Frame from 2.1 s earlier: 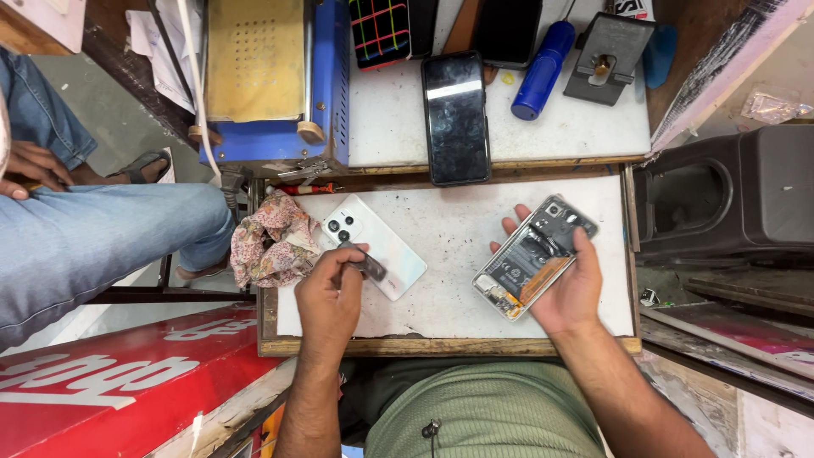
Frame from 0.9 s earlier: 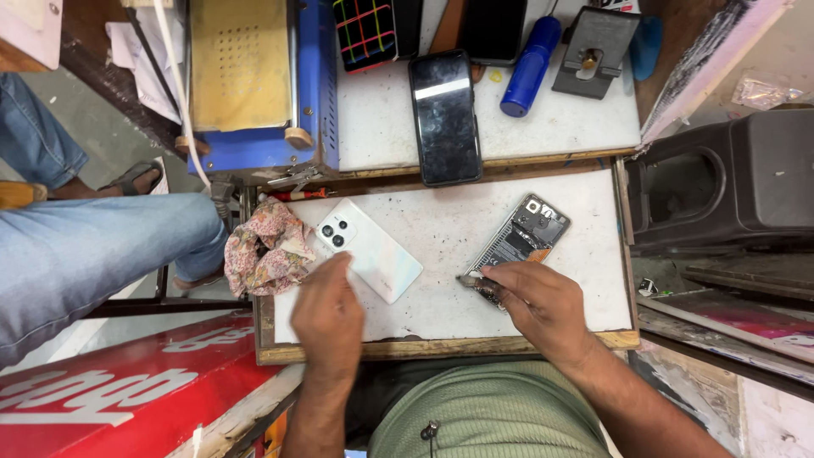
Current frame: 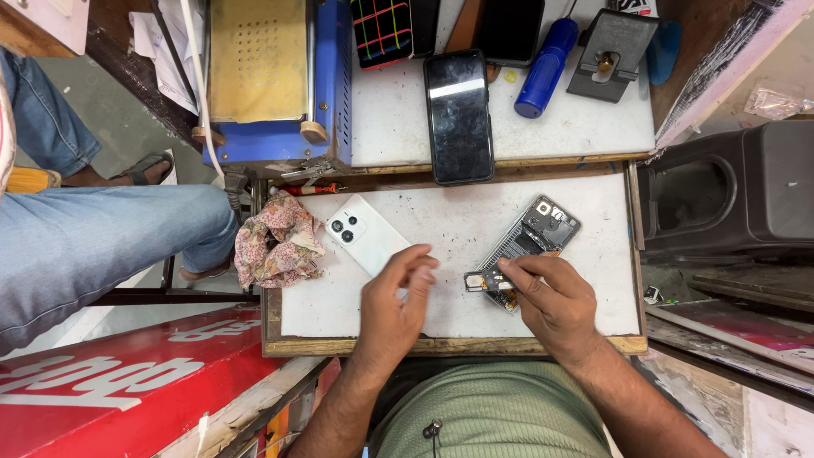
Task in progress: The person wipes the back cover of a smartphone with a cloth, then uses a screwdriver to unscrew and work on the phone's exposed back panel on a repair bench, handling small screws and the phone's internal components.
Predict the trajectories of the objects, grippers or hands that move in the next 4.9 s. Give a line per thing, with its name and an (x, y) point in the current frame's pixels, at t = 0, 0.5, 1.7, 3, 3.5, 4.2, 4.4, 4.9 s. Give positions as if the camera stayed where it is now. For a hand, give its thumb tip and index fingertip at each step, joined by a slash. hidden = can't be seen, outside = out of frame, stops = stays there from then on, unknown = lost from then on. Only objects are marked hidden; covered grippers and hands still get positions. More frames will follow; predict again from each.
small black phone speaker module: (488, 282) (491, 278) (500, 299) stops
left hand: (430, 272)/(431, 255) (379, 259)/(373, 229) (486, 285)/(482, 292) (472, 312)/(470, 283) (465, 318)/(475, 283) (477, 302)/(472, 275) (477, 306)/(473, 279) (482, 297)/(484, 269)
right hand: (519, 278)/(501, 262) (505, 293)/(498, 264) (523, 307)/(521, 294) (519, 314)/(514, 299) (520, 317)/(512, 301) (516, 320)/(515, 296) (509, 324)/(509, 291) (504, 321)/(506, 282)

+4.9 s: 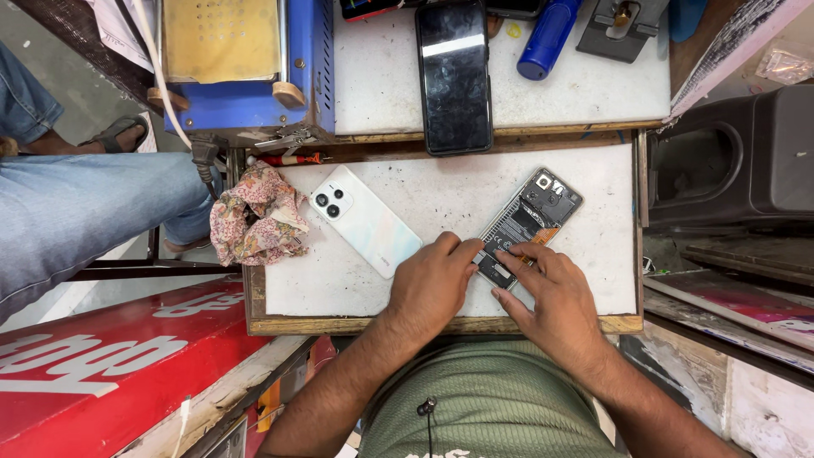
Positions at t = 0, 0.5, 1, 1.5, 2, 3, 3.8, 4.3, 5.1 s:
small black phone speaker module: (493, 270) (490, 268) (492, 269) (513, 268) (523, 275) (497, 272) stops
left hand: (476, 271)/(478, 242) (473, 272)/(475, 244) (474, 267)/(472, 248) (482, 260)/(491, 244) (484, 273)/(492, 247) (478, 259)/(476, 244) (485, 275)/(472, 260) (485, 271)/(467, 241) (483, 255)/(470, 242)
right hand: (497, 295)/(500, 255) (495, 294)/(502, 262) (494, 290)/(503, 262) (508, 283)/(510, 257) (531, 279)/(499, 285) (511, 298)/(506, 270) (514, 288)/(506, 256) (513, 286)/(505, 254) (507, 276)/(517, 253)

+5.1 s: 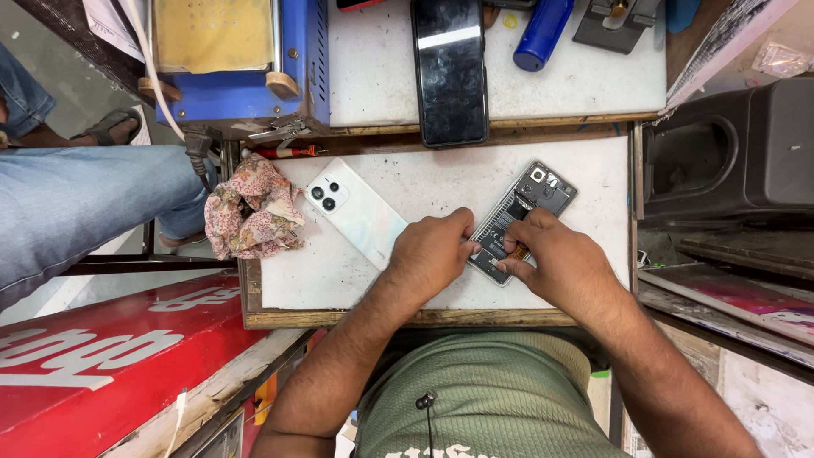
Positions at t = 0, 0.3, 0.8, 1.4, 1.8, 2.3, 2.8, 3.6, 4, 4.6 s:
pink floral cloth: (252, 210) (252, 210) (252, 210) (252, 210) (264, 195) (444, 306) outside (617, 17) stops
red precision screwdriver: (286, 153) (286, 153) (286, 153) (286, 153) (286, 153) (286, 153) (286, 153) (286, 153) (286, 147) (346, 214)
left hand: (480, 249)/(466, 236) (476, 251)/(465, 237) (470, 255)/(458, 239) (407, 223)/(404, 219) (280, 227)/(232, 194) (433, 313)/(455, 285) (325, 257)/(317, 228) (264, 207)/(235, 181) (275, 173)/(277, 148) (336, 215)/(330, 204)
right hand: (503, 269)/(513, 247) (491, 279)/(509, 242) (495, 274)/(510, 243) (511, 269)/(514, 254) (516, 263)/(517, 253) (431, 308)/(403, 256) (621, 79)/outside (640, 225)/(646, 192) (640, 223)/(647, 191) (609, 232)/(609, 220)

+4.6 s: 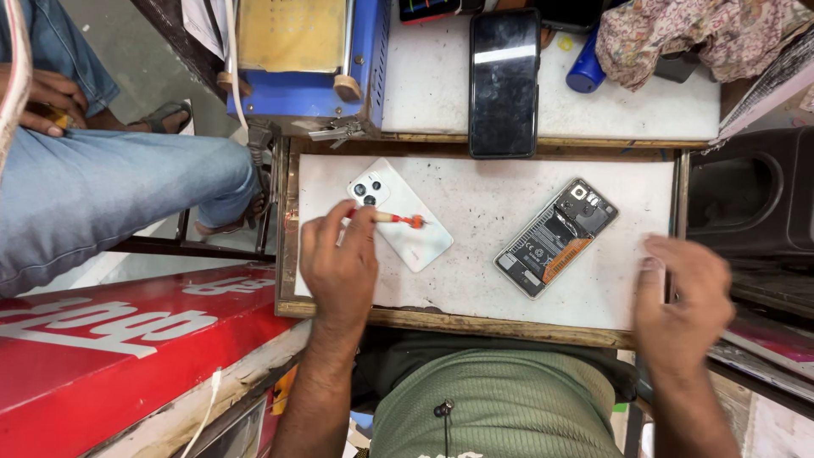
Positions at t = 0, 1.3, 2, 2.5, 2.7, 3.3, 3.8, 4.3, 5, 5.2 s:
red precision screwdriver: (385, 216) (447, 296) (514, 287) (496, 289) (498, 293) (489, 290) (494, 288) (493, 286) (493, 281) (470, 267)
left hand: (371, 217)/(367, 206) (454, 302)/(442, 270) (525, 310)/(502, 285) (503, 313)/(479, 284) (506, 317)/(483, 297) (500, 314)/(473, 296) (507, 314)/(481, 296) (502, 308)/(477, 287) (506, 299)/(469, 278) (489, 277)/(455, 253)
right hand: (644, 258)/(644, 246) (565, 274)/(554, 282) (542, 267)/(526, 280) (546, 263)/(528, 278) (541, 266)/(524, 281) (536, 260)/(518, 273) (532, 258)/(515, 269) (529, 258)/(516, 269) (539, 255)/(514, 255) (574, 261)/(558, 249)

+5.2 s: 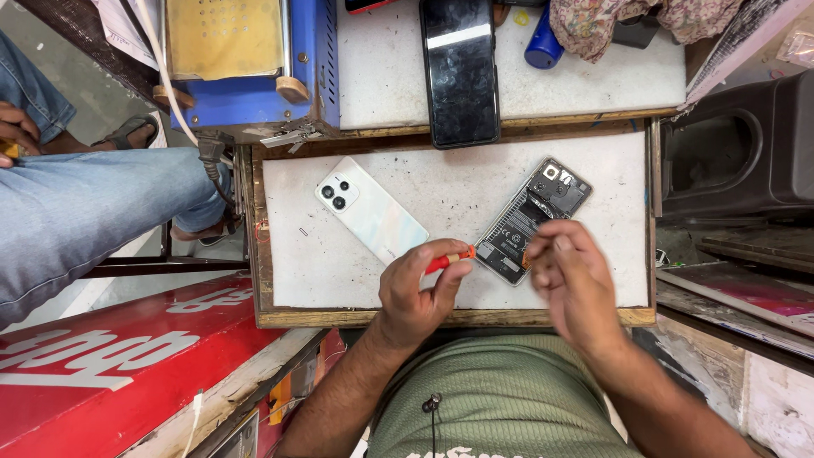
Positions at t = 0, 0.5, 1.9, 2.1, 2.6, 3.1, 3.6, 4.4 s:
red precision screwdriver: (445, 261) (443, 248) hidden hidden hidden hidden (471, 232) (471, 249)
left hand: (470, 266)/(429, 247) (471, 252)/(437, 223) (476, 262)/(513, 240) (481, 261)/(519, 235) (468, 258)/(502, 235) (481, 259)/(499, 227) (471, 246)/(483, 205) (489, 258)/(475, 221)
right hand: (556, 240)/(540, 230) (502, 279)/(486, 259) (498, 281)/(490, 257) (498, 281)/(490, 255) (498, 282)/(491, 256) (499, 281)/(490, 255) (498, 273)/(492, 250) (489, 269)/(493, 253)

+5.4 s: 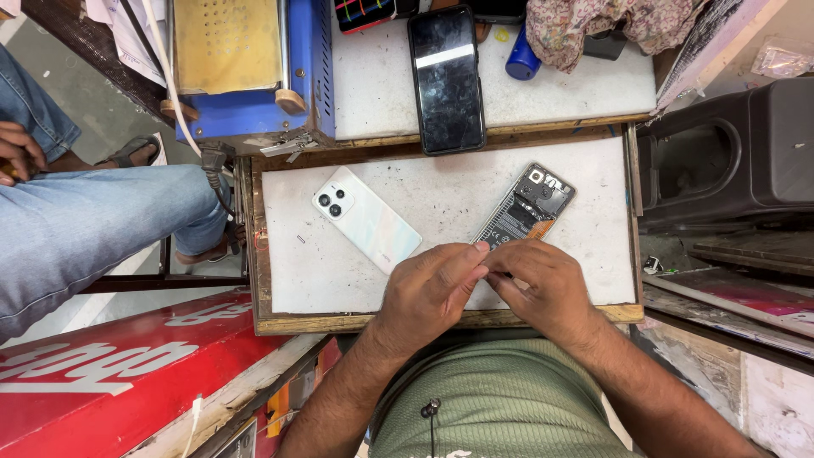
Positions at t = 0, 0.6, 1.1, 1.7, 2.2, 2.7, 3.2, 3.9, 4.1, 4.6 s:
red precision screwdriver: hidden hidden (475, 279) (464, 275) (462, 270) (460, 265) (471, 273) (434, 246) (450, 254) (467, 258)
left hand: (486, 274)/(482, 244) (484, 270)/(477, 247) (490, 286)/(501, 278) (474, 287)/(460, 262) (476, 276)/(473, 260) (470, 273)/(456, 250) (482, 280)/(496, 264) (447, 254)/(405, 218) (466, 262)/(430, 232) (475, 264)/(454, 244)
right hand: (490, 275)/(490, 266) (485, 273)/(485, 260) (488, 275)/(485, 270) (491, 274)/(480, 267) (486, 283)/(486, 267) (483, 280)/(483, 262) (482, 278)/(480, 258) (491, 252)/(488, 255) (491, 255)/(489, 259) (489, 257)/(487, 247)

